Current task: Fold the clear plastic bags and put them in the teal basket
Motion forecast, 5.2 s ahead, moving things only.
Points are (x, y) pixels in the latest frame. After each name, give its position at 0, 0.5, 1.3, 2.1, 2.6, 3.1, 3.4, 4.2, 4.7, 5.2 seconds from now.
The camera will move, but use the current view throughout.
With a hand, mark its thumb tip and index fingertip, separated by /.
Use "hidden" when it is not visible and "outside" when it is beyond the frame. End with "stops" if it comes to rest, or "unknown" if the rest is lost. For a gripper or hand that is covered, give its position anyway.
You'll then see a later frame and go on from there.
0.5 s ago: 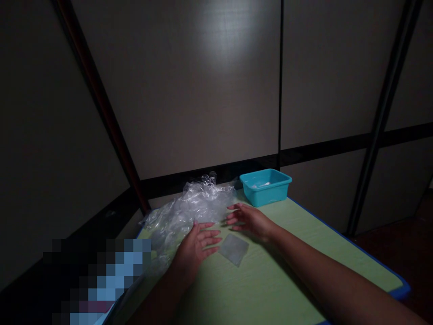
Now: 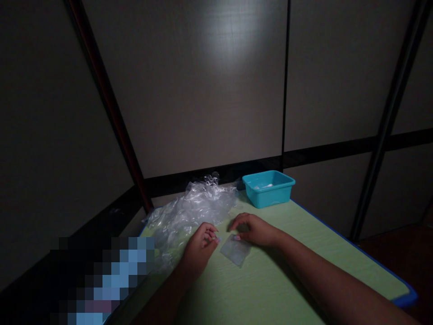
left hand: (220, 239)/(217, 233) (191, 216)/(214, 216) (194, 216)/(224, 219) (203, 220)/(230, 229) (194, 218)/(227, 223) (190, 215)/(222, 216) (191, 216)/(222, 217) (187, 216)/(221, 215) stops
right hand: (237, 239)/(231, 232) (236, 224)/(229, 222) (234, 229)/(234, 230) (239, 235)/(238, 233) (236, 225)/(235, 229) (232, 225)/(234, 230) (233, 228)/(235, 234) (234, 228)/(234, 232) (233, 223)/(232, 227) (235, 229)/(231, 225)

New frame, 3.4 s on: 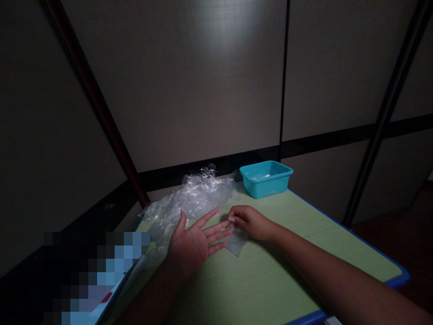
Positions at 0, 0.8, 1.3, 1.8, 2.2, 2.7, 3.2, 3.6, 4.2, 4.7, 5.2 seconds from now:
right hand: (230, 220)/(232, 225) (231, 219)/(231, 224) (230, 215)/(228, 219) (231, 220)/(227, 216) (233, 220)/(231, 219) (233, 218)/(231, 217) (232, 218)/(232, 218) stops

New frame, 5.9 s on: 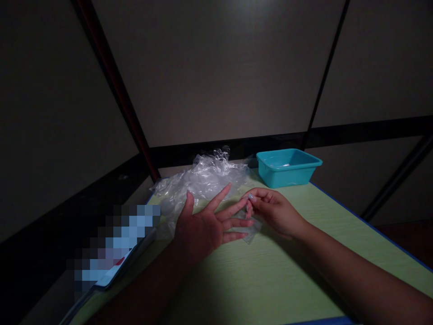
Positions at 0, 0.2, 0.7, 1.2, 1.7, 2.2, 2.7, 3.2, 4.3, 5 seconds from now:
left hand: (192, 190)/(230, 188) (193, 190)/(232, 188) (193, 192)/(232, 188) (192, 192)/(232, 187) (202, 193)/(221, 207) (206, 193)/(225, 207) (206, 193)/(225, 207) (206, 193)/(226, 208) (249, 263)/(254, 228) (250, 268)/(256, 232)
right hand: (250, 199)/(247, 202) (251, 198)/(246, 200) (252, 200)/(246, 203) (253, 198)/(246, 200) (260, 189)/(251, 198) (259, 186)/(244, 194) (258, 186)/(243, 194) (258, 186)/(243, 194) (249, 213)/(241, 197) (259, 193)/(253, 190)

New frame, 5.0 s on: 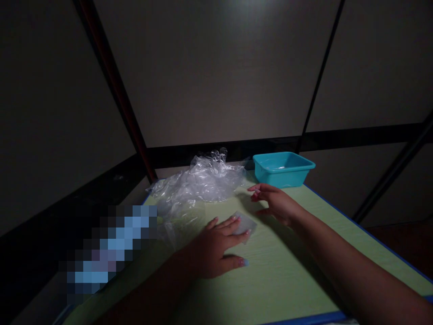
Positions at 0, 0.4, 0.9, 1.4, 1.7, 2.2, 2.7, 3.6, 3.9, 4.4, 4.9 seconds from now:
small folded clear plastic bag: (243, 225) (243, 226) (244, 226) (244, 226) (244, 226) (244, 225) (244, 225) hidden hidden (234, 231) (236, 230)
right hand: (255, 194)/(250, 191) (255, 192)/(249, 192) (250, 194)/(245, 194) (247, 199)/(246, 202) (245, 204)/(247, 209) (243, 210)/(253, 226) (249, 218)/(254, 224) (227, 236)/(217, 218) unknown

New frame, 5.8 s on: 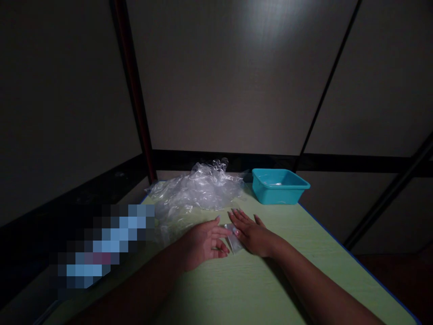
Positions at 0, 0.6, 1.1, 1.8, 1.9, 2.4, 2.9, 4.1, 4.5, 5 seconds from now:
small folded clear plastic bag: (233, 238) (233, 228) (231, 220) (225, 228) (224, 228) (263, 184) (284, 171) hidden (270, 225) (262, 232)
teal plastic basket: (279, 186) (279, 186) (279, 186) (279, 186) (279, 186) (279, 186) (275, 185) (262, 247) (261, 249) (258, 248)
left hand: (221, 218)/(232, 233) (213, 208)/(226, 222) (211, 207)/(225, 213) (220, 219)/(222, 216) (219, 217)/(223, 215) (210, 206)/(216, 208) (206, 201)/(212, 207) (211, 219)/(219, 203) (222, 256)/(234, 218) (227, 255)/(233, 221)
right hand: (236, 231)/(230, 214) (238, 220)/(237, 224) (237, 217)/(231, 215) (229, 226)/(230, 228) (230, 224)/(232, 227) (269, 188)/(271, 189) (285, 177)/(288, 179) unknown

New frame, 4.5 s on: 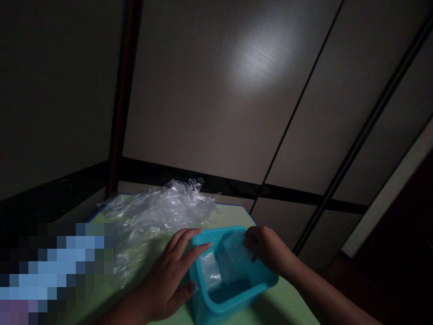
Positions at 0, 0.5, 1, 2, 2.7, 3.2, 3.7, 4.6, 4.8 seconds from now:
small folded clear plastic bag: (238, 250) (229, 258) (228, 260) (228, 257) (226, 259) (233, 270) (229, 262) hidden hidden
teal plastic basket: (233, 275) (228, 275) (229, 275) (228, 272) (228, 274) (229, 279) (232, 269) (245, 217) (243, 213)
left hand: (201, 287)/(212, 246) (202, 286)/(210, 248) (202, 285)/(210, 248) (201, 284)/(209, 247) (199, 279)/(207, 244) (194, 263)/(201, 234) (180, 236)/(187, 221) (184, 253)/(184, 240) (184, 253)/(184, 239)
right hand: (245, 243)/(245, 245) (236, 253)/(231, 251) (239, 256)/(230, 252) (235, 269)/(224, 251) (234, 271)/(222, 255) (235, 252)/(229, 253) (231, 305)/(230, 301) (246, 223)/(244, 219) (240, 214)/(233, 207)

